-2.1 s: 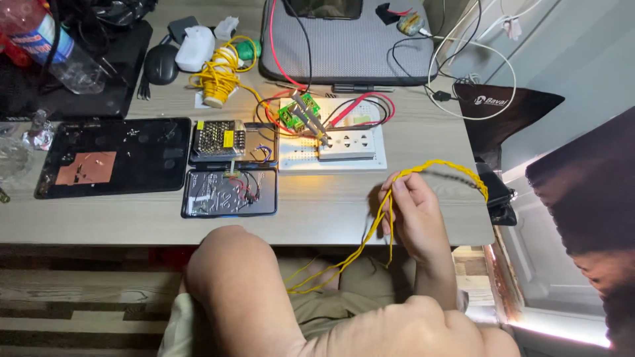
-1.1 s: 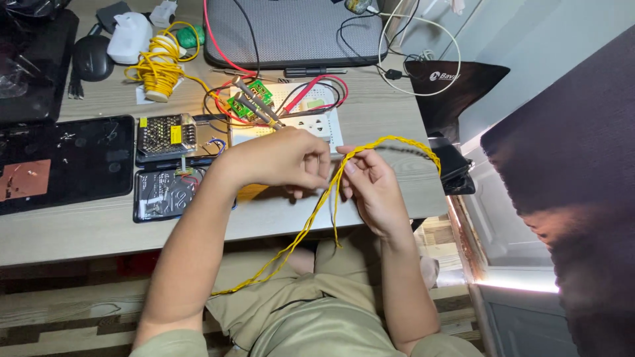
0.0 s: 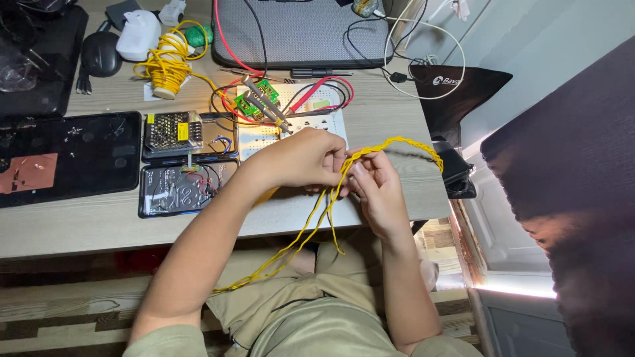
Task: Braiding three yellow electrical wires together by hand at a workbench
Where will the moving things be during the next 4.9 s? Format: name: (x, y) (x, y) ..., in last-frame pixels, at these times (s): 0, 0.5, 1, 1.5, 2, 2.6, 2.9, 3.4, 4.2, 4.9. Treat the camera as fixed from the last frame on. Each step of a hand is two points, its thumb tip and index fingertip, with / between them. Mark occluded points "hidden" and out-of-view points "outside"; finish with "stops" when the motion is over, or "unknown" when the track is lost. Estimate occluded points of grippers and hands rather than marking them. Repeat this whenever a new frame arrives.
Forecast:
three partly braided yellow wires: (347, 165) (352, 161) (364, 151) (361, 156) (364, 155) (372, 151) (371, 152) (385, 154) (362, 162) (359, 167)
left hand: (338, 181)/(335, 177) (341, 171)/(338, 172) (346, 155)/(350, 143) (351, 158)/(352, 157) (355, 158)/(363, 156) (352, 149)/(350, 142) (356, 148)/(346, 144) (313, 220)/(302, 235) (200, 258)/(206, 241) (349, 211)/(351, 194)
right hand: (355, 164)/(350, 153) (353, 163)/(353, 154) (362, 157)/(354, 149) (360, 158)/(350, 150) (364, 159)/(353, 146) (372, 155)/(364, 149) (371, 156)/(362, 152) (387, 156)/(377, 154) (365, 166)/(356, 156) (359, 173)/(353, 152)

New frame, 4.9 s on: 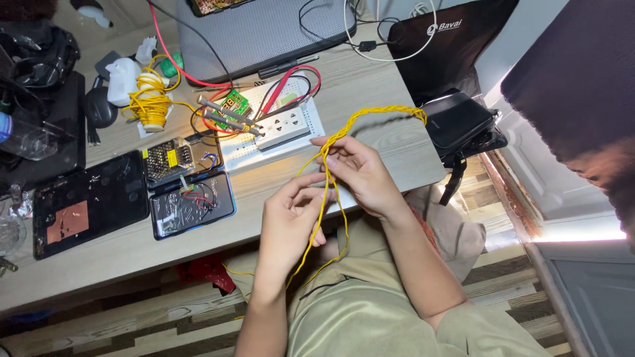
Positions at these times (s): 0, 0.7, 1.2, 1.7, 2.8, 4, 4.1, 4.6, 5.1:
three partly braided yellow wires: (325, 150) (323, 155) (328, 147) (325, 148) (319, 150) (333, 140) (340, 138) (335, 139) (331, 146)
left hand: (324, 195)/(326, 178) (316, 178)/(311, 172) (320, 163)/(314, 157) (313, 163)/(318, 156) (309, 168)/(309, 167) (299, 175)/(313, 187) (289, 205)/(303, 224) (144, 311)/(145, 301) (298, 208)/(305, 187)
right hand: (325, 156)/(316, 136) (327, 155)/(315, 145) (325, 146)/(321, 161) (324, 147)/(320, 172) (319, 149)/(314, 165) (338, 142)/(323, 140) (345, 139)/(330, 137) (341, 143)/(320, 137) (332, 155)/(318, 138)

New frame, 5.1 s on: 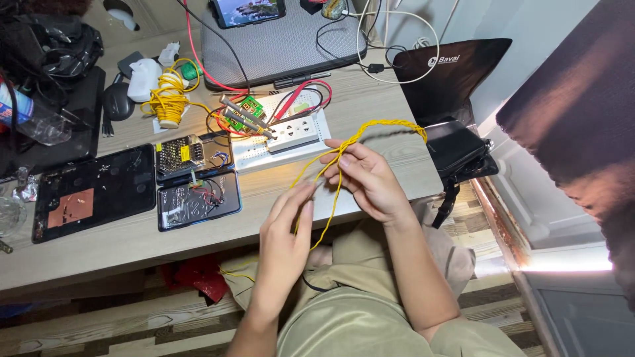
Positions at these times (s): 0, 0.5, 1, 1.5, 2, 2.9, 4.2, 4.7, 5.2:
three partly braided yellow wires: (341, 150) (337, 152) (331, 163) (332, 164) (334, 167) (335, 167) (326, 170) (327, 170) (331, 167)
left hand: (308, 204)/(315, 185) (347, 180)/(332, 160) (324, 179)/(328, 170) (322, 176)/(322, 168) (324, 183)/(322, 185) (313, 180)/(319, 176) (304, 179)/(313, 172) (312, 185)/(316, 180) (313, 182)/(322, 181)
right hand: (341, 159)/(328, 144) (334, 161)/(323, 146) (335, 163)/(323, 157) (331, 167)/(323, 160) (332, 161)/(330, 173) (326, 163)/(326, 179) (318, 170)/(322, 195) (320, 170)/(326, 197) (329, 168)/(327, 193)

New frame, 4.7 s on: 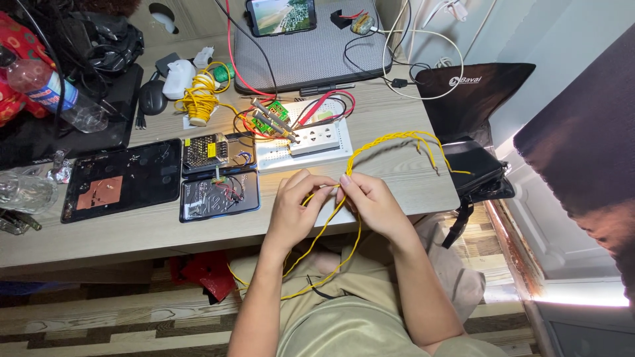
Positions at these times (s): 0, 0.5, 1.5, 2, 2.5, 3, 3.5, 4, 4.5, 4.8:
left hand: (332, 189)/(336, 184) (332, 186)/(341, 186) (340, 196)/(347, 199) (338, 193)/(344, 194) (323, 191)/(320, 188) (350, 204)/(339, 196) (346, 198)/(340, 192) (352, 206)/(344, 204) (337, 195)/(337, 196) (334, 192)/(334, 180)
right hand: (340, 175)/(344, 202) (348, 173)/(345, 198) (353, 169)/(346, 194) (353, 168)/(346, 194) (343, 173)/(334, 190) (343, 172)/(336, 186) (342, 168)/(335, 192) (350, 168)/(348, 193) (345, 170)/(341, 190) (338, 184)/(332, 169)

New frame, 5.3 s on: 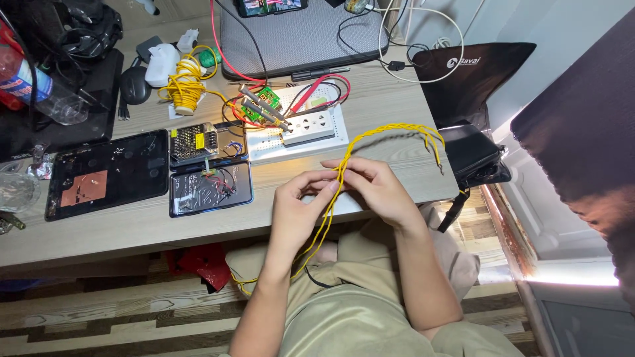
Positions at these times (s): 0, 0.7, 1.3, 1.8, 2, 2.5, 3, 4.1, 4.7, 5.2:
left hand: (339, 183)/(338, 171) (334, 180)/(332, 170) (330, 178)/(334, 173) (337, 176)/(337, 169) (333, 183)/(339, 173) (340, 186)/(342, 179) (335, 176)/(334, 175) (326, 183)/(337, 180) (336, 183)/(348, 185) (252, 281)/(246, 303)
right hand: (343, 169)/(328, 161) (340, 172)/(329, 159) (343, 169)/(335, 162) (346, 166)/(340, 175) (345, 162)/(337, 166) (346, 165)/(335, 167) (342, 167)/(344, 170) (347, 165)/(343, 166) (344, 168)/(340, 169) (344, 170)/(342, 173)

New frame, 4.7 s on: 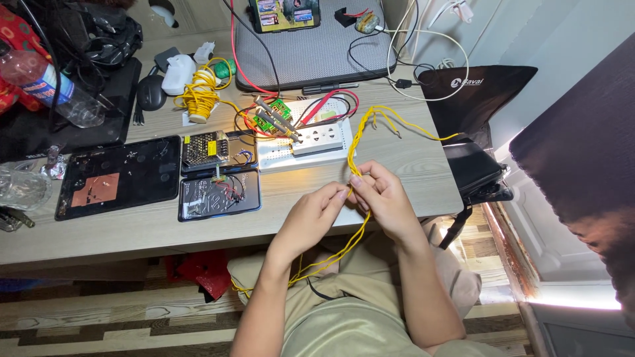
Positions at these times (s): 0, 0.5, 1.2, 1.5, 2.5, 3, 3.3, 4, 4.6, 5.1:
three partly braided yellow wires: (356, 176) (352, 177) (372, 164) (363, 170) (352, 176) (357, 173) (357, 170) (362, 175) stops
left hand: (345, 192)/(356, 195) (256, 288)/(249, 309) (170, 345)/outside unknown
right hand: (353, 178)/(348, 179) (353, 180)/(351, 183) (377, 163)/(374, 168) (374, 162)/(354, 169) (353, 182)/(346, 170) (361, 173)/(353, 169) (362, 170)/(355, 172) (361, 172)/(358, 180) (355, 174)/(355, 180) (362, 171)/(357, 178)

